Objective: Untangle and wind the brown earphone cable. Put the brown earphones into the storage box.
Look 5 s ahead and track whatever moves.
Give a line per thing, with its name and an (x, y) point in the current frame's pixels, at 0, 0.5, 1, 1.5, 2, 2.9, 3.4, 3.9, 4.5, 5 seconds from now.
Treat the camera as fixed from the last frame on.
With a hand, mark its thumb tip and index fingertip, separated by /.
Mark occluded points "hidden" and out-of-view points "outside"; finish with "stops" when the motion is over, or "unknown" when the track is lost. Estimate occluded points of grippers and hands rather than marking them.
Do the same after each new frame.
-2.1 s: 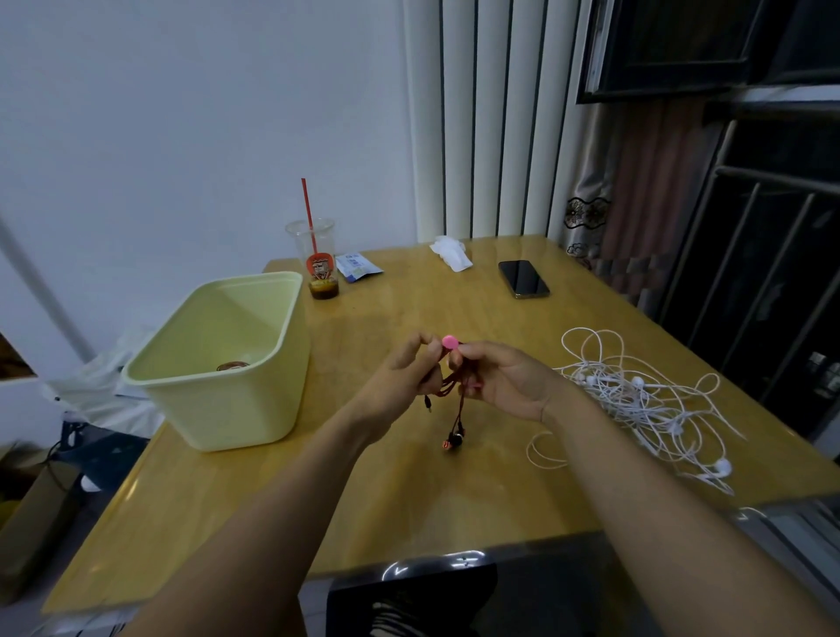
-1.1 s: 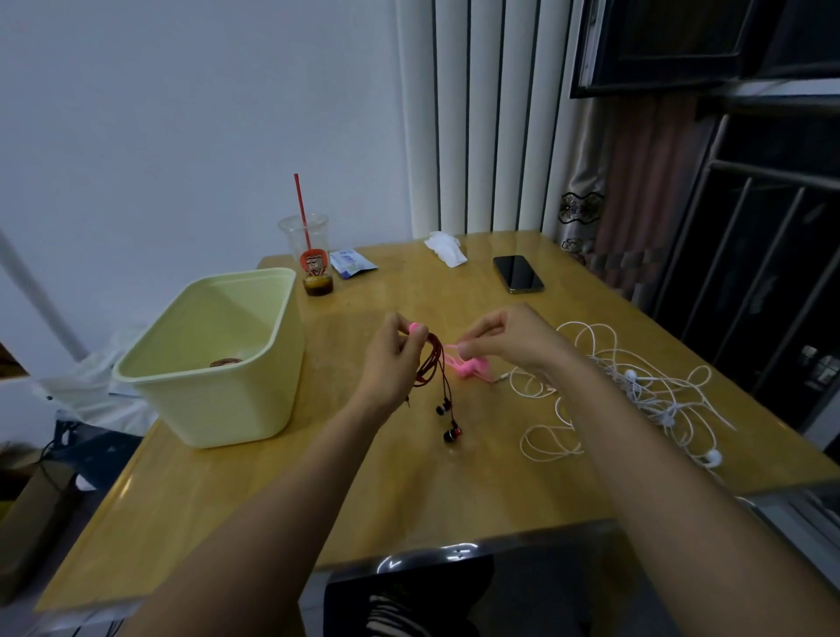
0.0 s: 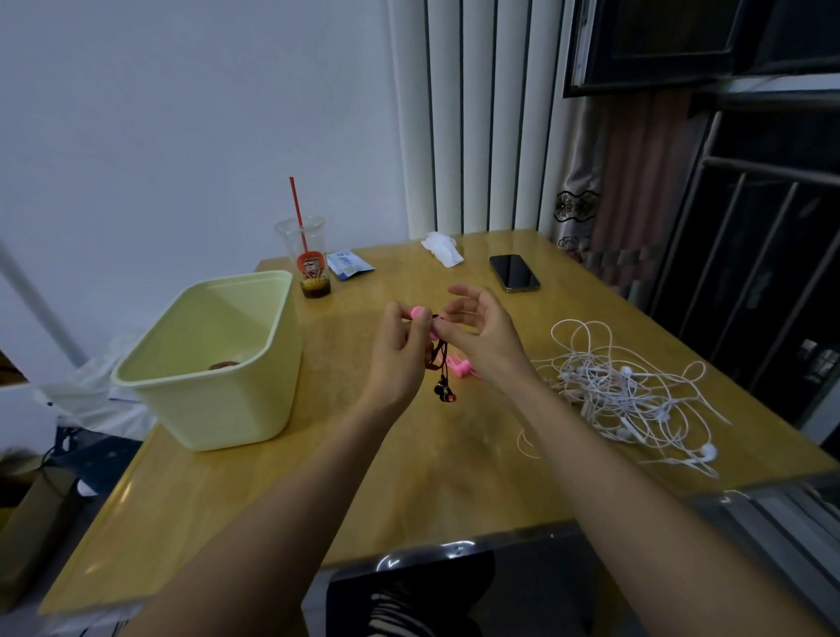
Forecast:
brown earphones: (437, 355) (443, 358) (427, 345) (431, 348) (432, 368) (432, 374) (423, 350) (399, 318) (256, 263) (246, 303)
pink cable tie: (419, 314) (433, 316) (405, 308) (418, 313) (437, 334) (440, 339) (409, 310) (364, 283) (227, 280) hidden
left hand: (423, 306)/(425, 323) (442, 309)/(440, 325) (412, 301)/(418, 317) (424, 308)/(428, 328) (444, 337)/(438, 349) (446, 338)/(434, 357) (414, 304)/(416, 326) (380, 287)/(390, 284) (211, 324)/(226, 327) (219, 316)/(241, 312)
right hand: (429, 320)/(442, 294) (430, 326)/(434, 324) (444, 329)/(429, 328) (454, 309)/(453, 318) (446, 328)/(433, 330) (442, 328)/(437, 341) (424, 370)/(414, 358) (395, 313)/(378, 317) (253, 260)/(243, 276) (285, 291)/(277, 284)

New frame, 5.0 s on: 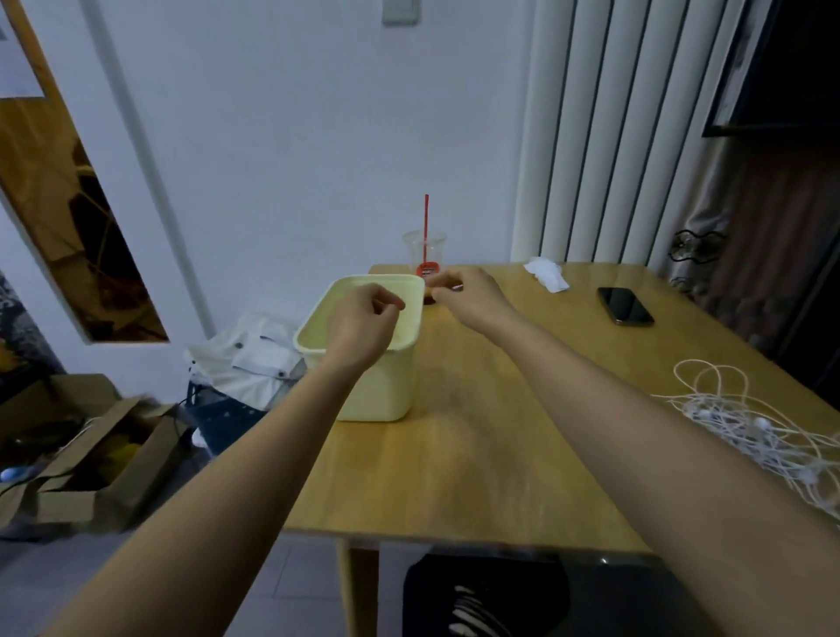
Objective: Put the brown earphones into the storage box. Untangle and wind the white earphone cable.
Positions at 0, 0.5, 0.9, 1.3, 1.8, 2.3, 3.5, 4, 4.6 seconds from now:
brown earphones: (403, 298) (385, 327) (373, 348) (373, 348) hidden hidden hidden hidden hidden
bunch of pink cable ties: (596, 386) (596, 386) (576, 360) (555, 361) (531, 363) stops
tangled bunch of white earphones: (755, 431) (755, 431) (755, 431) (755, 431) (770, 446) (755, 431) (720, 461) (708, 454) (675, 420)
pinkish-white earphones: (686, 463) (686, 463) (686, 463) (686, 463) (731, 453) (751, 441) (726, 455) (699, 430) (688, 411)
left hand: (387, 305)/(403, 304) (566, 382)/(558, 366) (570, 365)/(564, 349) (566, 362)/(562, 348) (649, 430)/(649, 421) (689, 452)/(670, 440) (659, 438)/(635, 419) (633, 402)/(638, 413) (623, 355)/(608, 370)
right hand: (436, 292)/(426, 285) (604, 395)/(603, 379) (612, 391)/(601, 379) (639, 361)/(625, 357) (699, 465)/(685, 412) (734, 407)/(722, 396) (686, 378)/(667, 372) (712, 374)/(699, 361) (666, 412)/(647, 387)

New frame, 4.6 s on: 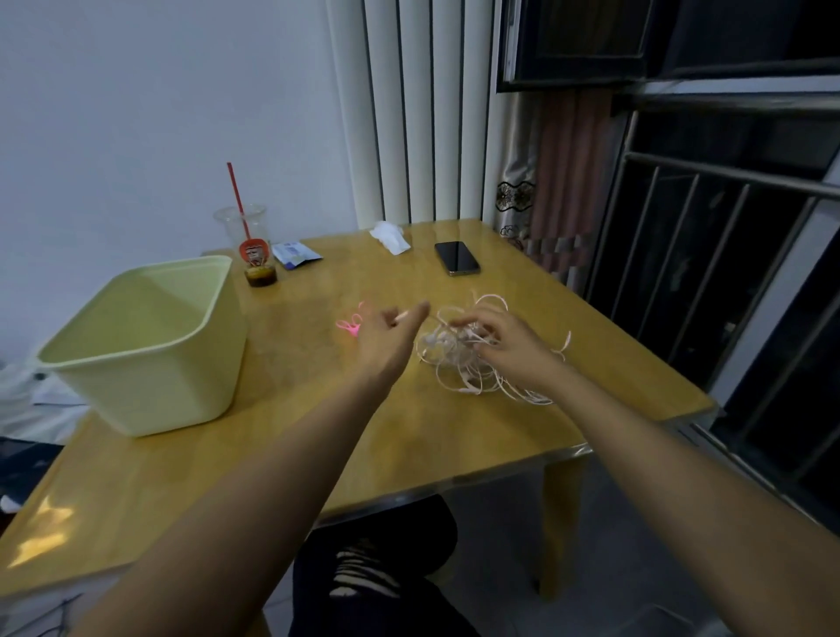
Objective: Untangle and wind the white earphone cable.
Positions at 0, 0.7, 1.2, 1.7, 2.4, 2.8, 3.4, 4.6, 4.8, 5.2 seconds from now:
tangled bunch of white earphones: (475, 352) (484, 364) (453, 360) (468, 345) (480, 353) (475, 352) (488, 356) (459, 376) (473, 364) (462, 378)
pinkish-white earphones: (436, 341) (398, 351) (394, 363) (396, 351) (368, 365) (355, 405) (350, 370) (400, 375) (375, 375) (361, 387)
left hand: (420, 302)/(415, 319) (361, 342)/(375, 345) (326, 336)/(337, 347) (319, 301)/(329, 315) (338, 319)/(349, 330) (293, 310)/(303, 317) (392, 394)/(385, 387) (386, 330)/(374, 334) (349, 296)/(344, 307) (340, 293)/(347, 305)
right hand: (468, 346)/(450, 327) (416, 352)/(409, 334) (482, 353)/(469, 339) (408, 339)/(412, 336) (384, 357)/(378, 339) (419, 363)/(416, 342) (405, 383)/(400, 378) (441, 363)/(435, 362) (493, 305)/(480, 303) (397, 348)/(384, 355)

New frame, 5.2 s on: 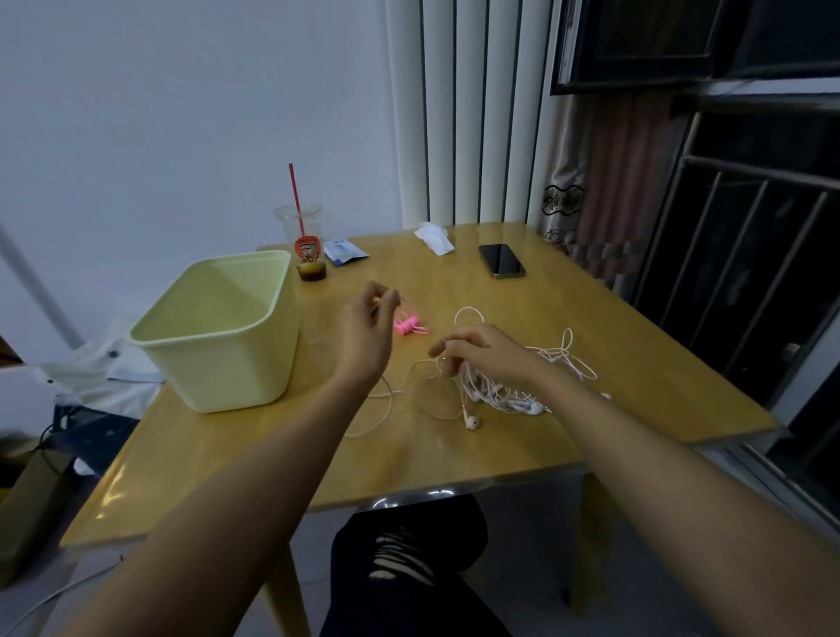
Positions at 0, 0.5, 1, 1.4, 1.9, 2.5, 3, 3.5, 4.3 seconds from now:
tangled bunch of white earphones: (509, 378) (514, 369) (563, 359) (592, 351) (592, 351) (545, 338) (518, 365) (526, 354) (512, 377)
pinkish-white earphones: (413, 380) (431, 361) (462, 372) (450, 355) (435, 370) (453, 376) (453, 370) (455, 371) (431, 355)
left hand: (394, 290)/(400, 301) (393, 332)/(394, 299) (409, 292)/(413, 302) (441, 304)/(446, 315) (376, 351)/(366, 339) (445, 279)/(449, 293) (457, 307)/(456, 322) (430, 282)/(442, 289) (386, 288)/(402, 292)
right hand: (445, 345)/(432, 352) (461, 325)/(456, 336) (542, 343)/(534, 323) (495, 327)/(493, 304) (489, 340)/(491, 355) (520, 296)/(520, 298) (510, 347)/(492, 327) (502, 312)/(505, 311) (496, 334)/(482, 335)

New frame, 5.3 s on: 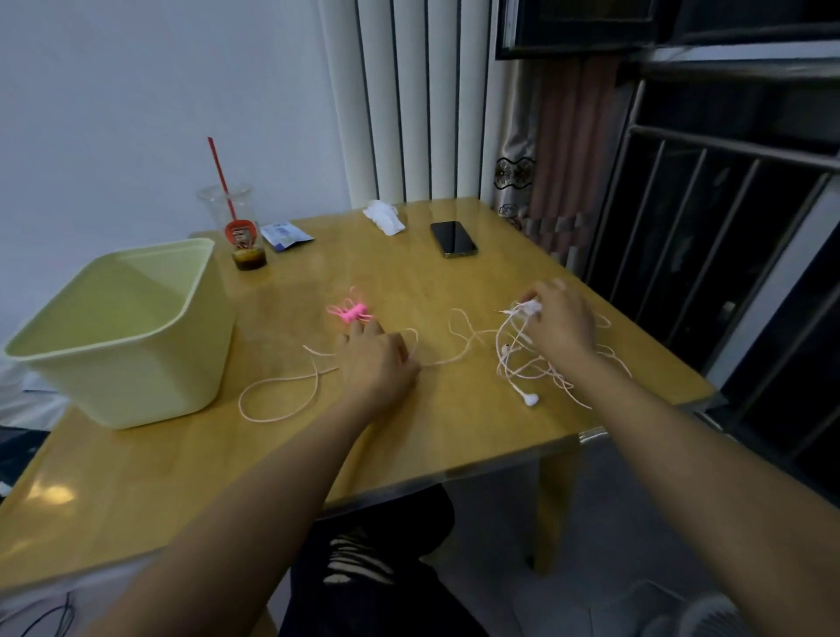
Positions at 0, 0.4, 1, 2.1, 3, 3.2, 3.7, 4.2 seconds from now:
tangled bunch of white earphones: (541, 344) (554, 339) (554, 339) (554, 339) (493, 359) (493, 358) (492, 365) (494, 371)
pinkish-white earphones: (423, 357) (366, 357) (320, 370) (347, 365) (389, 321) (392, 335) (365, 350) (372, 348)
left hand: (416, 350)/(404, 353) (332, 347)/(322, 349) (416, 350)/(421, 312) (409, 316)/(418, 337) (364, 300)/(373, 311) (368, 313)/(370, 320) (463, 337)/(457, 341) (448, 345)/(463, 351)
right hand: (537, 313)/(526, 299) (430, 343)/(420, 319) (443, 346)/(432, 345) (473, 350)/(465, 346) (471, 338)/(472, 315) (470, 343)/(475, 323) (471, 351)/(476, 329) (479, 368)/(468, 335)

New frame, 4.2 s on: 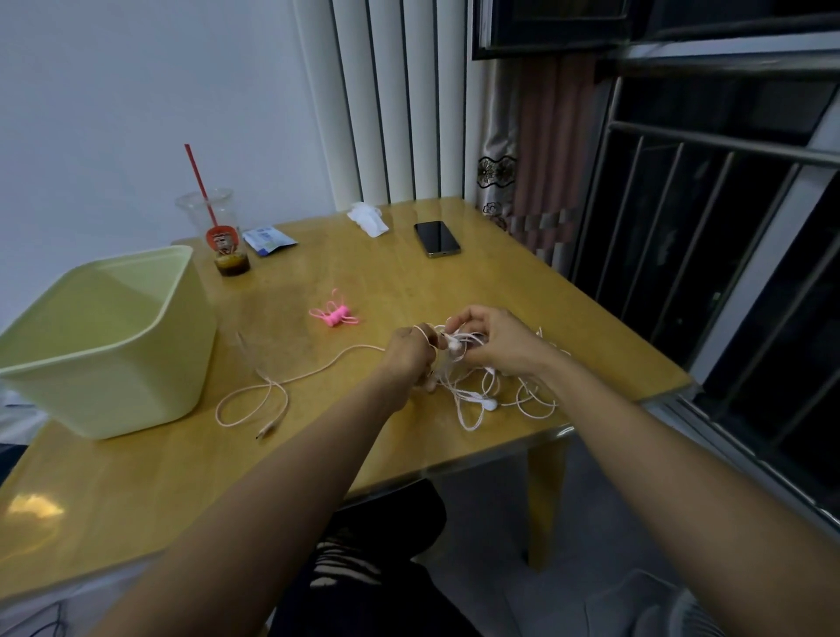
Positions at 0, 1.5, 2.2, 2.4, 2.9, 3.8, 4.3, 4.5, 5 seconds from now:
tangled bunch of white earphones: (475, 368) (548, 331) stops
pinkish-white earphones: (352, 349) (395, 355) (363, 356) (365, 357) (406, 336) (416, 333) (412, 322) (427, 321) (425, 324)
left hand: (428, 344)/(442, 349) (362, 381)/(377, 350) (317, 377)/(315, 368) (316, 375)/(314, 377) (335, 360)/(333, 361) (329, 358)/(325, 363) (327, 354)/(321, 364) (330, 357)/(325, 363) (329, 349)/(327, 359)
right hand: (459, 366)/(447, 334) (422, 315)/(414, 322) (385, 360)/(381, 357) (422, 330)/(417, 325) (349, 352)/(347, 351) (349, 360)/(331, 343) (385, 330)/(373, 324) (356, 353)/(340, 318) (351, 344)/(343, 340)

